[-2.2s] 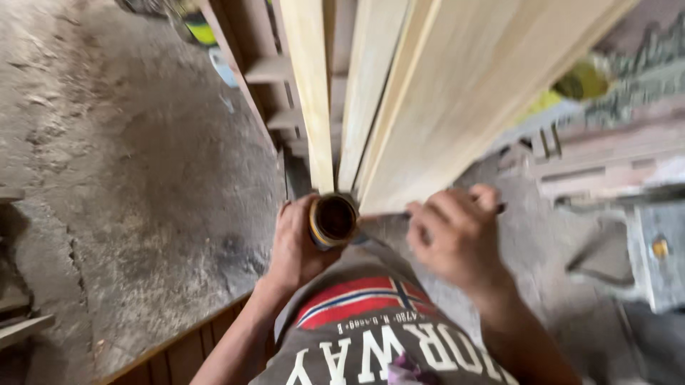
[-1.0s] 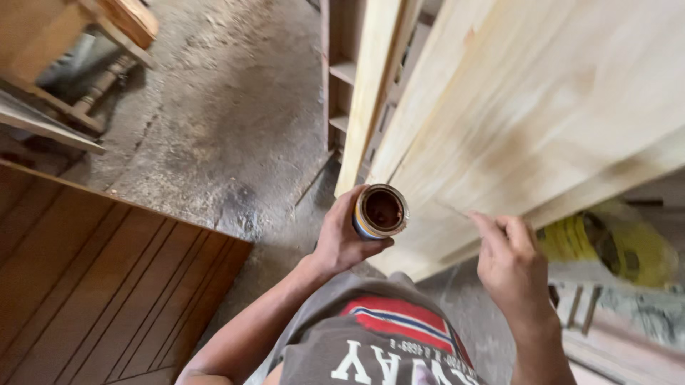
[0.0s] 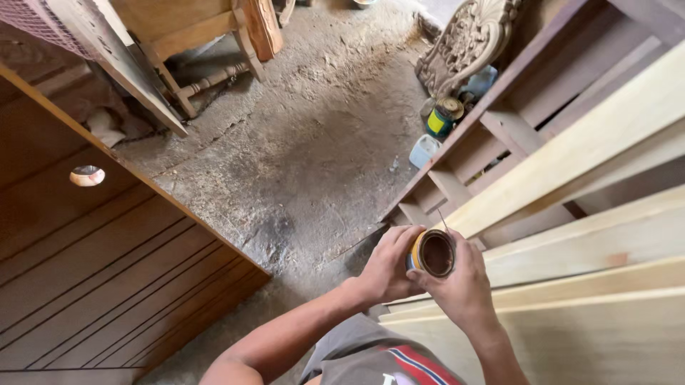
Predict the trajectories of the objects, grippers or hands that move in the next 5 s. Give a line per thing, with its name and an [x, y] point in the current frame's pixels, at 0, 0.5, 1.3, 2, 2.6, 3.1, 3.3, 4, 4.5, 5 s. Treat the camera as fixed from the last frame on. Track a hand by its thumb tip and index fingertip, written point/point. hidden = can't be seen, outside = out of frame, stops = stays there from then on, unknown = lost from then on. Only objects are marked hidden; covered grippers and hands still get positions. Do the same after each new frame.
open can of wood filler: [431, 253] [476, 245] [528, 335] [516, 345] [510, 319] outside outside [595, 326] [575, 300] [568, 303]
narrow putty knife: [448, 232] [513, 234] [576, 351] [559, 366] outside outside outside outside outside outside
narrow pale wooden plank: [573, 134] [573, 134] [575, 102] [555, 157] stops
left hand: [430, 284]/[422, 229] [449, 246]/[452, 185] [540, 161]/[521, 118] [512, 270]/[534, 222] [495, 343]/[519, 290] outside/[561, 368] outside/[590, 370] [590, 367]/[604, 290] [570, 341]/[583, 267] [562, 342]/[576, 272]
right hand: [410, 276]/[449, 233] [469, 249]/[507, 238] [524, 329]/[557, 351] [509, 336]/[548, 361] outside outside outside outside outside outside

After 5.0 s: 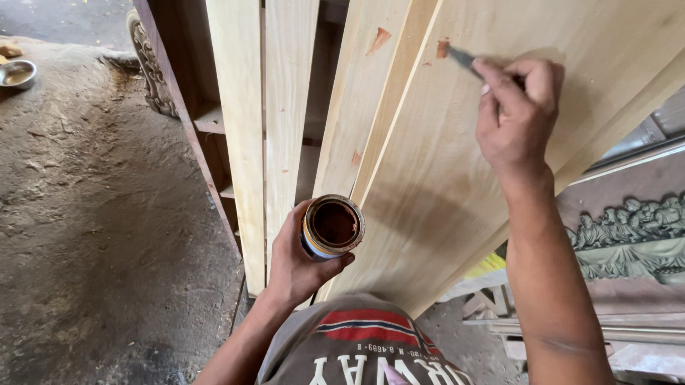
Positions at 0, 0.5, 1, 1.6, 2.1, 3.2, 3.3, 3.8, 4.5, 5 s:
open can of wood filler: [332, 227] [332, 229] [334, 232] [324, 226] [327, 231] [351, 229] [347, 225] [359, 227] [341, 227] [344, 226]
narrow putty knife: [477, 67] [453, 75] [465, 75] [446, 94] [468, 51] [397, 220] [413, 206] [492, 73] [483, 50] [489, 48]
left hand: [351, 257]/[319, 201] [351, 260]/[321, 205] [350, 264]/[321, 206] [345, 255]/[310, 199] [346, 260]/[314, 205] [358, 257]/[334, 201] [358, 257]/[334, 200] [372, 263]/[352, 201] [358, 259]/[332, 203] [359, 259]/[332, 202]
right hand: [487, 93]/[471, 70] [472, 92]/[452, 72] [474, 87]/[465, 75] [466, 104]/[448, 82] [484, 82]/[464, 54] [401, 222]/[398, 213] [431, 206]/[424, 202] [505, 93]/[501, 71] [494, 82]/[486, 51] [492, 82]/[486, 53]

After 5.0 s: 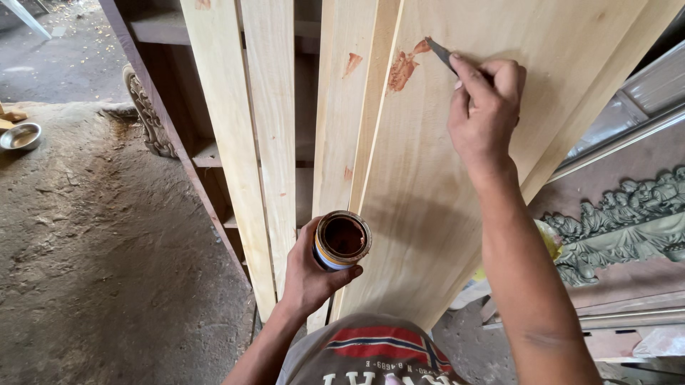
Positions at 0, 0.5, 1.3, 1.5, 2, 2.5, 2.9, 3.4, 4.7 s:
narrow putty knife: [451, 62] [423, 90] [433, 68] [415, 96] [447, 64] [455, 44] [427, 56] [457, 44] [439, 29]
right hand: [459, 90]/[448, 66] [443, 97]/[427, 79] [447, 90]/[429, 71] [437, 102]/[419, 85] [457, 87]/[445, 66] [460, 68]/[450, 46] [447, 70]/[434, 47] [459, 74]/[449, 48] [458, 47]/[440, 25]

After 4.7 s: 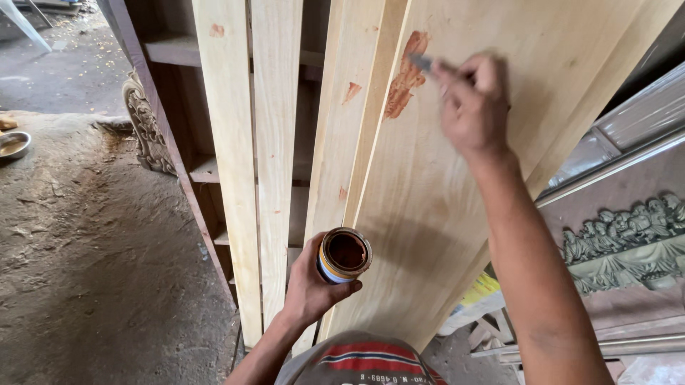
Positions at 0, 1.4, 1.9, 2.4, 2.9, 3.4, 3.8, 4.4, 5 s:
open can of wood filler: [344, 256] [345, 233] [332, 236] [337, 242] [342, 247] [340, 250] [345, 249] [344, 244] [339, 245]
narrow putty knife: [432, 67] [493, 77] [477, 39] [449, 45] [446, 52] [472, 49] [459, 53] [476, 53] outside
left hand: [359, 285]/[333, 233] [362, 264]/[332, 207] [352, 267]/[318, 210] [356, 273]/[324, 216] [358, 276]/[330, 222] [357, 279]/[327, 226] [360, 279]/[332, 225] [360, 276]/[334, 222] [356, 273]/[329, 225]
right hand: [449, 83]/[434, 64] [513, 96]/[507, 80] [484, 71]/[479, 37] [454, 73]/[454, 43] [454, 75]/[454, 46] [474, 74]/[476, 48] [463, 84]/[468, 52] [479, 77]/[485, 49] [511, 16]/outside

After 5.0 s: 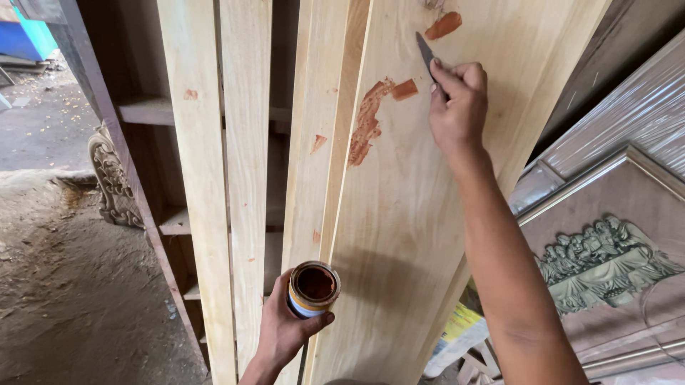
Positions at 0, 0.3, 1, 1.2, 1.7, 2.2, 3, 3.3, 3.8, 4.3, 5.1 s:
open can of wood filler: [312, 289] [318, 287] [336, 282] [329, 279] [309, 266] [308, 274] [311, 274] [314, 267] [316, 268] [314, 266] [312, 262]
narrow putty knife: [431, 62] [428, 55] [353, 278] [399, 226] [471, 41] [466, 33] [429, 45] [457, 0] [430, 8] [441, 18] [390, 78]
left hand: [330, 316]/[301, 269] [335, 317]/[308, 267] [350, 315]/[322, 259] [347, 309]/[319, 254] [330, 299]/[295, 238] [328, 307]/[300, 246] [329, 307]/[301, 246] [334, 298]/[303, 239] [336, 299]/[306, 242] [333, 299]/[303, 244] [330, 290]/[299, 241]
right hand: [444, 80]/[441, 57] [439, 82]/[432, 51] [369, 291]/[355, 267] [415, 229]/[414, 220] [479, 60]/[477, 43] [470, 62]/[473, 33] [449, 70]/[447, 39] [459, 36]/[460, 8] [447, 31]/[445, 2] [444, 51]/[435, 21] [413, 89]/[398, 72]

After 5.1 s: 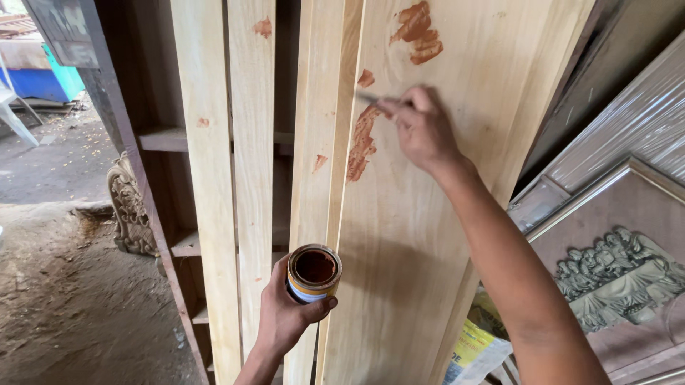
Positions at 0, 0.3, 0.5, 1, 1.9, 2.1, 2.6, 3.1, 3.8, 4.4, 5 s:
open can of wood filler: [314, 275] [314, 278] [314, 277] [320, 282] [318, 265] [317, 187] [303, 240] [270, 233] [281, 226] [291, 219] [296, 211]
narrow putty knife: [380, 103] [469, 30] [439, 51] [381, 148] [387, 194] [425, 53] outside outside outside outside outside
left hand: [331, 301]/[302, 255] [333, 303]/[303, 259] [333, 300]/[306, 260] [337, 311]/[312, 265] [341, 288]/[310, 237] [337, 224]/[297, 169] [319, 284]/[297, 208] [290, 272]/[264, 198] [301, 260]/[274, 199] [307, 240]/[290, 190] [313, 230]/[291, 184]
right hand: [402, 111]/[387, 96] [470, 52]/[464, 29] [458, 71]/[448, 51] [406, 155]/[384, 147] [403, 188]/[399, 185] [461, 71]/[454, 59] outside outside outside outside outside

